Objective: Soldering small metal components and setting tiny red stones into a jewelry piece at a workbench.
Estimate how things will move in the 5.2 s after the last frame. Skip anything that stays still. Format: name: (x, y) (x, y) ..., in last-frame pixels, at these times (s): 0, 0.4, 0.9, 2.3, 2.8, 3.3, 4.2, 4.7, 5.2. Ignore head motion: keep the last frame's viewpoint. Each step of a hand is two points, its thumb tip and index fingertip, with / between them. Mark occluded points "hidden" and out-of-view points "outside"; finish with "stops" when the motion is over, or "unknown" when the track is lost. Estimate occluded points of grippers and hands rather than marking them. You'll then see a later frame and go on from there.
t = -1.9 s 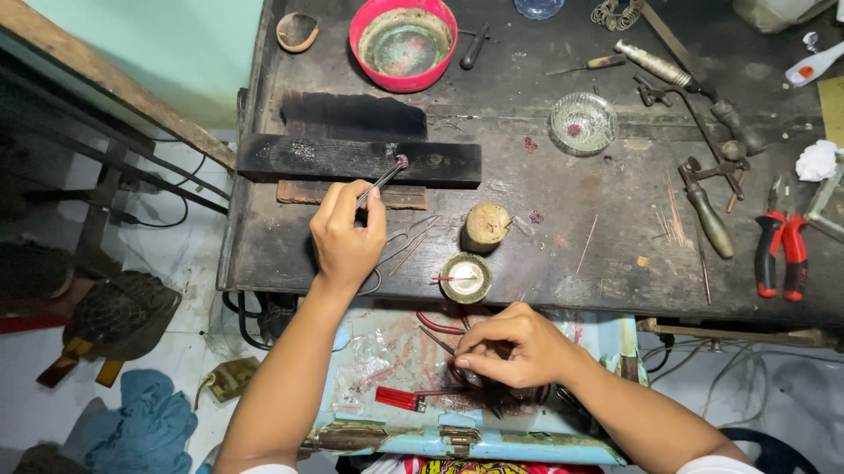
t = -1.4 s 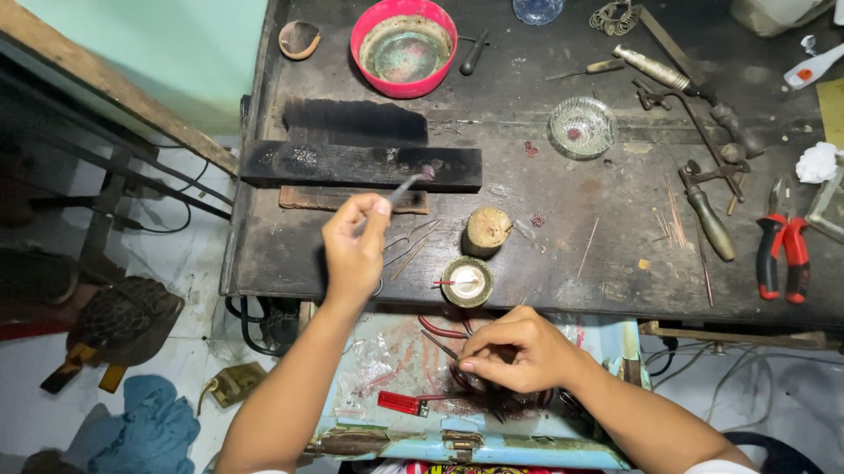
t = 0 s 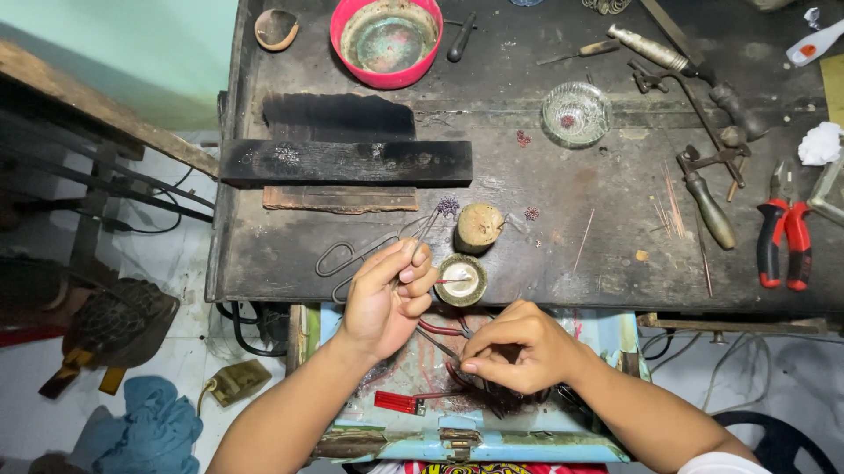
metal tweezers: (423, 233) (420, 227) (416, 230) (553, 99) (571, 109) (563, 101) (380, 238) (372, 244) (364, 249)
dark purple filigree piece: (447, 207) (449, 198) (449, 198) (574, 102) (572, 121) stops
reddish filigree jewelry piece: (567, 120) (567, 120) (567, 120) (604, 243) (590, 239) (588, 242) (524, 258) (518, 276) (516, 278)
left hand: (415, 247)/(414, 264) (408, 242)/(414, 258) (401, 229)/(410, 240) (538, 97)/(537, 100) (555, 99)/(555, 106) (539, 102)/(539, 99) (366, 249)/(363, 248) (369, 254)/(365, 244) (492, 306)/(492, 300)
right hand: (461, 364)/(466, 363) (461, 360)/(464, 359) (468, 349)/(471, 351) (597, 248)/(605, 234) (585, 245)/(594, 234) (582, 247)/(594, 231) (524, 271)/(539, 249) (518, 289)/(530, 267) (512, 290)/(529, 271)

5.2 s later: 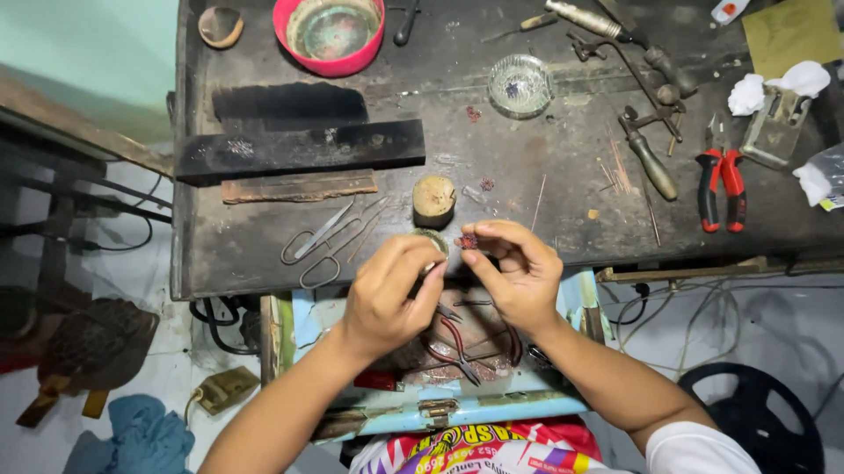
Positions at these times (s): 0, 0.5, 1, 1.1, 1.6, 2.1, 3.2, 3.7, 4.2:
reddish filigree jewelry piece: (468, 241) (469, 227) (454, 246) (446, 253) (430, 266) stops
small round flux cup with red brush: (426, 246) (421, 255) (389, 240) stops
left hand: (444, 266)/(443, 261) (430, 278)/(410, 238) (410, 257)/(408, 249) (416, 263)/(416, 262) (421, 273)/(421, 272) (420, 271)/(420, 271) (422, 273)/(425, 275) stops
right hand: (465, 253)/(479, 233) (469, 238)/(479, 221) (449, 256)/(458, 239) (442, 263)/(450, 245) (431, 274)/(436, 261) (431, 273)/(434, 262) (437, 273)/(439, 264) stops

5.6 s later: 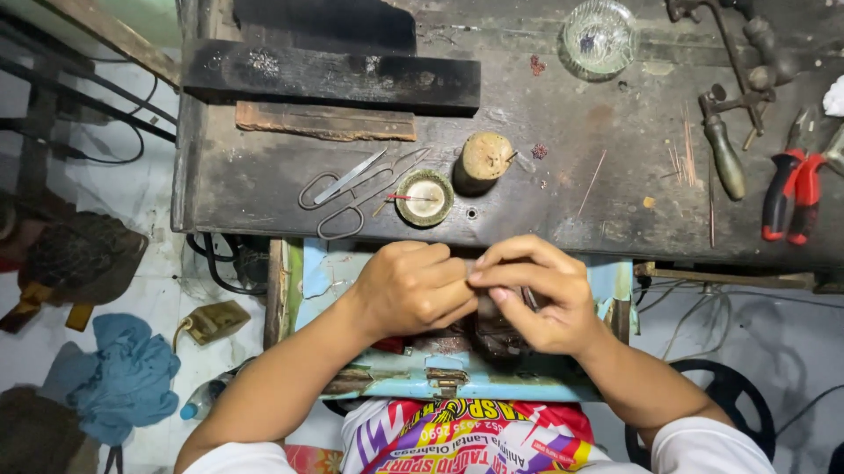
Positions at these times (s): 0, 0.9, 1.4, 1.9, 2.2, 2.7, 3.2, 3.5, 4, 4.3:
reddish filigree jewelry piece: (471, 270) (484, 254) (484, 255) (483, 250) (485, 253) (484, 253) (483, 251) (502, 227) (477, 244) (481, 246)
left hand: (482, 283)/(447, 298) (475, 259)/(473, 259) (478, 262)/(474, 262) (474, 258)/(475, 251) (477, 258)/(472, 254) (473, 256)/(471, 252) (469, 257)/(468, 251) (458, 251)/(457, 250) (464, 257)/(468, 255) (464, 255)/(471, 255)
right hand: (487, 283)/(474, 279) (481, 264)/(492, 246) (476, 267)/(486, 251) (479, 257)/(483, 251) (484, 254)/(485, 249) (484, 248)/(481, 245) (492, 245)/(491, 240) (502, 232)/(501, 227) (482, 249)/(480, 253) (481, 247)/(483, 250)

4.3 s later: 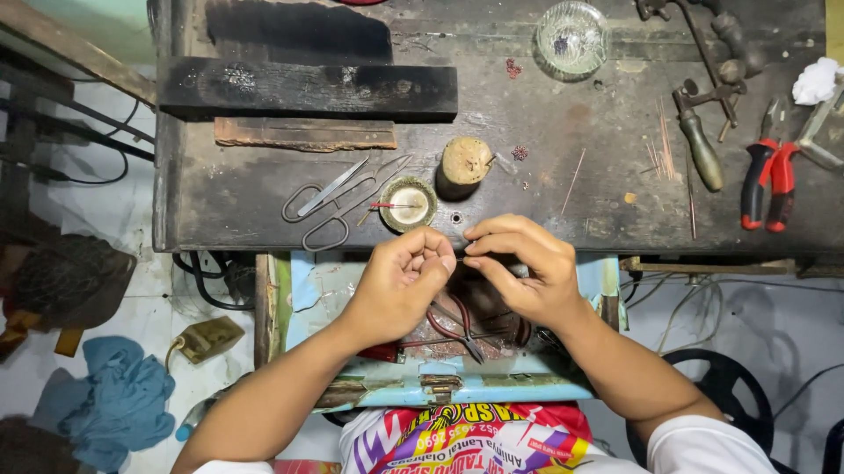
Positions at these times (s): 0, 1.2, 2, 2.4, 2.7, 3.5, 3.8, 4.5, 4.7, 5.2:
reddish filigree jewelry piece: (464, 250) (460, 253) (459, 248) (459, 250) (478, 225) (468, 237) (464, 245) (484, 226) (470, 236) (461, 255)
left hand: (450, 260)/(456, 259) (451, 261)/(455, 259) (452, 259)/(456, 259) (451, 258)/(454, 259) (443, 245)/(446, 241) (453, 250)/(455, 243) (451, 249)/(451, 249) (445, 252)/(444, 256) (450, 258)/(450, 260) (452, 266)/(455, 267)
right hand: (465, 252)/(466, 254) (463, 255)/(465, 260) (465, 252)/(463, 258) (462, 253)/(462, 257) (481, 229)/(478, 228) (464, 244)/(471, 231) (461, 252)/(467, 243) (484, 235)/(482, 233) (469, 249)/(467, 247) (463, 259)/(463, 261)

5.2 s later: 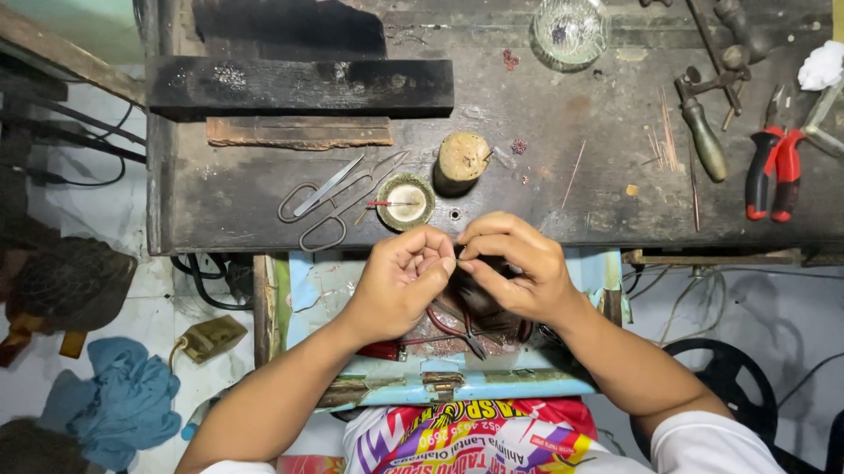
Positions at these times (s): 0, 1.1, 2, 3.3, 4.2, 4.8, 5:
reddish filigree jewelry piece: (459, 253) (460, 250) (468, 237) (458, 241) stops
left hand: (451, 263)/(454, 265) (452, 258)/(457, 254) (451, 249)/(451, 243) (449, 248)/(451, 248) stops
right hand: (461, 257)/(461, 259) (470, 251)/(470, 253) (466, 244)/(474, 226) (461, 247)/(465, 244) (458, 245)/(456, 242) stops

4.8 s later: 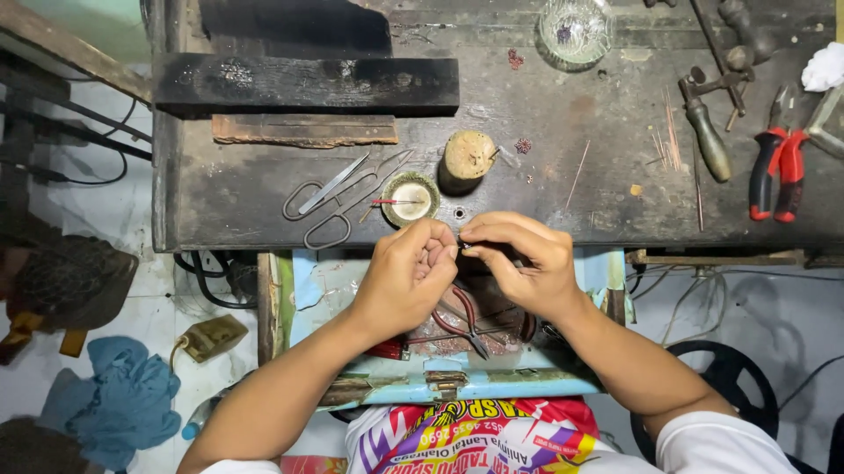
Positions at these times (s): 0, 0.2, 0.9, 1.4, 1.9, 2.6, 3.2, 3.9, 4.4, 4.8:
reddish filigree jewelry piece: (463, 245) (463, 244) (462, 243) (489, 218) (468, 238) (463, 239) (473, 220) (460, 240) stops
right hand: (464, 239)/(463, 239) (464, 239)/(463, 237) (466, 238)/(465, 238) (488, 217)/(488, 213) (466, 236)/(469, 231) (464, 236)/(465, 231) (480, 227)/(475, 226) (466, 243)/(464, 244) (464, 248)/(465, 250) (465, 250)/(466, 252)

